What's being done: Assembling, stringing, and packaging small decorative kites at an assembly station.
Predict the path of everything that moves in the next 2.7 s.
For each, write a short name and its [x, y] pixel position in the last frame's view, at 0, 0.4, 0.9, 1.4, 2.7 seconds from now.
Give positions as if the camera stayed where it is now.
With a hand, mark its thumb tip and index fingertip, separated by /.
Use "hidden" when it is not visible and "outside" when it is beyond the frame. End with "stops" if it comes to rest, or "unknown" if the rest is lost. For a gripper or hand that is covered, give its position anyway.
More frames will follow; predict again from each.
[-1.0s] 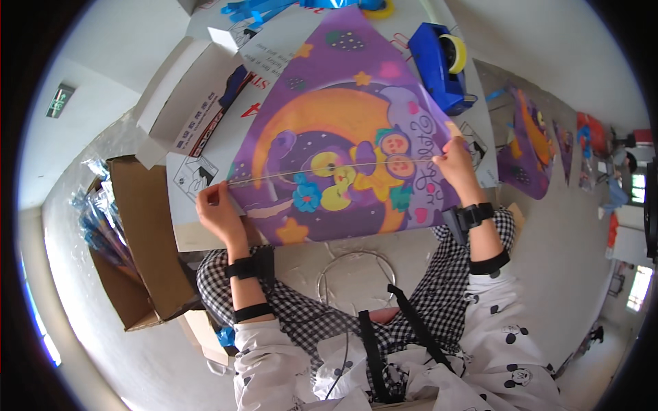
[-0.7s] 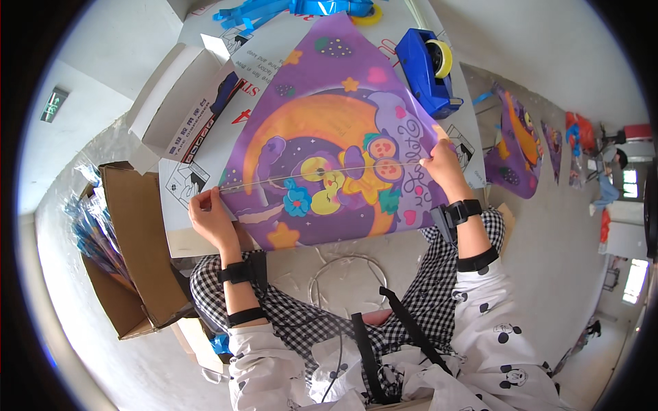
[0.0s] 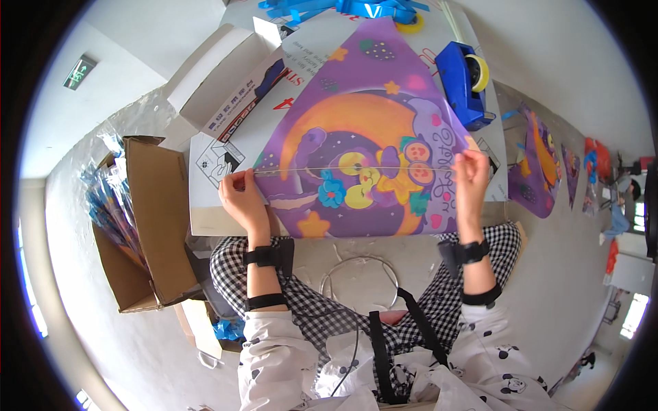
purple cartoon kite: [365, 149] [365, 149] [365, 149] [365, 149] [320, 175]
left hand: [248, 171]/[245, 178] [251, 171]/[249, 178] [251, 171]/[248, 178] [252, 172]/[249, 179] [274, 210]/[230, 200]
right hand: [458, 155]/[462, 152] [344, 151]/[322, 145] [465, 163]/[441, 151] [289, 162]/[272, 159] [275, 208]/[273, 188]

